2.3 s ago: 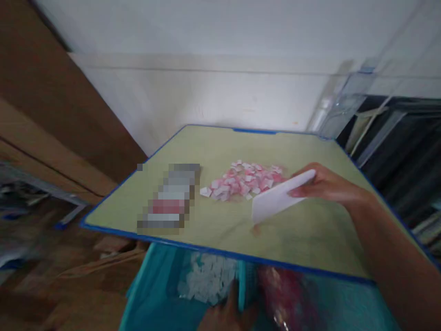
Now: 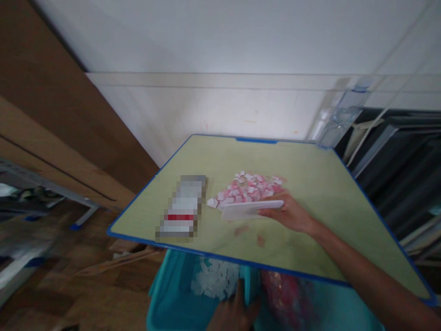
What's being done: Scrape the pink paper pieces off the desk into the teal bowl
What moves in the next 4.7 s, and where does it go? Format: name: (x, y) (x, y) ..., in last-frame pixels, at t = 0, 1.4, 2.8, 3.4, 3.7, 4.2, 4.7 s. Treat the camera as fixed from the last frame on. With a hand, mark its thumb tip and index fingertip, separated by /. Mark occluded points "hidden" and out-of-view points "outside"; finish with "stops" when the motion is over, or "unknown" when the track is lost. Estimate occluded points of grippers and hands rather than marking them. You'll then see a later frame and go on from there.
white plastic scraper card: (252, 210) (257, 218) (321, 247) (343, 221) (326, 212) (295, 208) (282, 205)
pink paper piece: (240, 230) (250, 242) hidden hidden hidden hidden hidden
white paper piece: hidden hidden (262, 208) (262, 208) (262, 208) (263, 211) (234, 245)
left hand: (241, 322)/(259, 299) (247, 330)/(259, 300) (249, 318)/(261, 296) (252, 319)/(260, 294) (247, 320)/(260, 293) (247, 323)/(261, 296) (250, 323)/(261, 297)
right hand: (258, 212)/(254, 213) (265, 219)/(271, 221) (333, 258)/(339, 260) (351, 231)/(349, 228) (332, 221)/(330, 223) (301, 215)/(299, 219) (287, 208)/(290, 215)

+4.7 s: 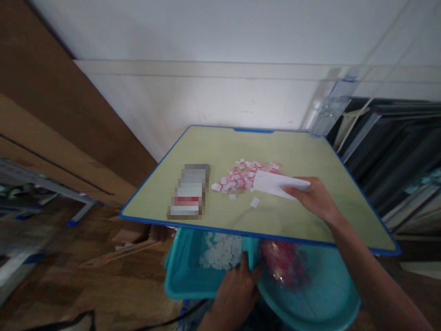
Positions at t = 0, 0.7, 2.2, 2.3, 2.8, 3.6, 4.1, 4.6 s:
white plastic scraper card: (279, 186) (276, 199) (260, 197) (266, 197) (263, 192) (265, 201) (265, 198) (265, 196)
small white paper piece: (232, 196) (232, 196) (232, 196) (232, 196) (232, 196) (231, 208) (228, 206) (228, 206)
right hand: (283, 188)/(286, 194) (278, 206)/(279, 210) (265, 198)/(263, 202) (269, 199)/(266, 201) (267, 196)/(266, 199) (270, 203)/(267, 207) (270, 201)/(267, 203) (269, 199)/(264, 199)

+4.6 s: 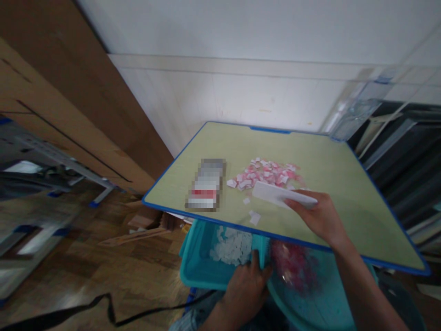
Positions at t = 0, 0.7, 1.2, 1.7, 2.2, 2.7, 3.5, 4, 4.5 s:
white plastic scraper card: (283, 196) (271, 192) (267, 191) (274, 196) (311, 210) (315, 211) (293, 225) (277, 218) (266, 222)
white paper piece: (255, 218) (255, 218) (255, 218) (255, 218) (255, 218) (255, 218) (254, 218) (238, 222) hidden
small white paper piece: (246, 200) (242, 198) (241, 198) (245, 203) (274, 206) (279, 206) (241, 219) (229, 225) hidden
left hand: (263, 287)/(271, 269) (263, 287)/(271, 268) (263, 287)/(270, 270) (264, 286)/(271, 269) (263, 286)/(271, 269) (263, 286)/(271, 267) (267, 285)/(273, 267) (265, 289)/(270, 273) (262, 292)/(268, 278)
right hand: (287, 199)/(281, 200) (276, 197)/(273, 199) (272, 196)/(270, 199) (280, 200)/(277, 202) (315, 216)/(311, 215) (320, 217)/(314, 215) (296, 228)/(287, 226) (280, 224)/(273, 223) (271, 226)/(264, 225)

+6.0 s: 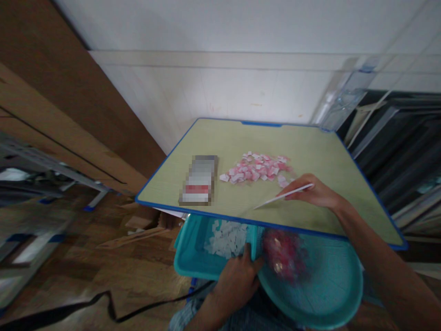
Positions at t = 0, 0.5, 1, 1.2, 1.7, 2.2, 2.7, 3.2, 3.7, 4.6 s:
white plastic scraper card: (284, 196) (313, 206) (338, 212) (334, 190) (333, 193) (336, 181) (339, 186) (339, 184) (343, 196) (310, 196)
white paper piece: hidden hidden hidden hidden (295, 194) (281, 205) stops
white paper piece: hidden hidden hidden (299, 182) (299, 182) (299, 181) (298, 182) (298, 192) (298, 192) (280, 202)
right hand: (286, 198)/(281, 198) (316, 209)/(309, 210) (338, 213)/(340, 208) (337, 195)/(341, 198) (337, 197)/(336, 199) (337, 186)/(340, 188) (340, 192)/(342, 192) (340, 190)/(344, 190) (344, 201)/(345, 199) (310, 200)/(306, 199)

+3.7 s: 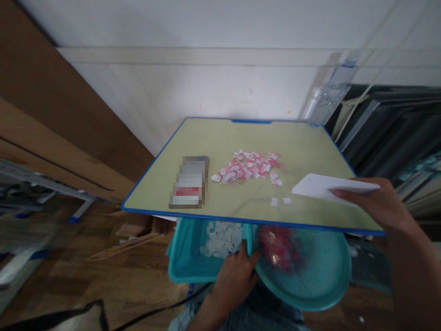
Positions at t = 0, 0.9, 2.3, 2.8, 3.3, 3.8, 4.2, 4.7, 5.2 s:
white plastic scraper card: (332, 188) (301, 191) (317, 192) (301, 200) (256, 207) (280, 205) (249, 203) (245, 208) (266, 179)
white paper piece: (274, 201) (274, 201) (274, 201) (274, 201) (257, 205) (243, 208) (217, 217) hidden hidden
white paper piece: (287, 200) (273, 198) (279, 193) (254, 204) (225, 211) (225, 210) (215, 211) hidden hidden
right hand: (333, 193)/(334, 191) (301, 195)/(298, 194) (315, 196)/(312, 197) (296, 204)/(291, 203) (258, 207)/(249, 208) (280, 210)/(277, 211) (251, 208)/(247, 211) (247, 213)/(243, 212) (269, 182)/(266, 181)

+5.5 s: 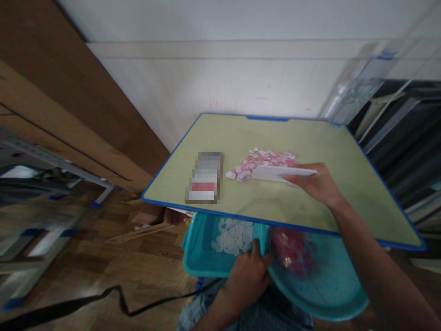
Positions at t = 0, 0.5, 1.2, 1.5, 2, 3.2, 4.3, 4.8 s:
white plastic scraper card: (282, 173) (281, 168) (284, 173) (279, 180) (286, 168) (267, 187) (326, 211) (360, 211)
right hand: (283, 178)/(281, 178) (287, 171)/(287, 173) (287, 177)/(288, 181) (281, 181)/(283, 185) (287, 172)/(287, 174) (270, 189)/(264, 190) (346, 208)/(325, 212) (370, 212)/(354, 210)

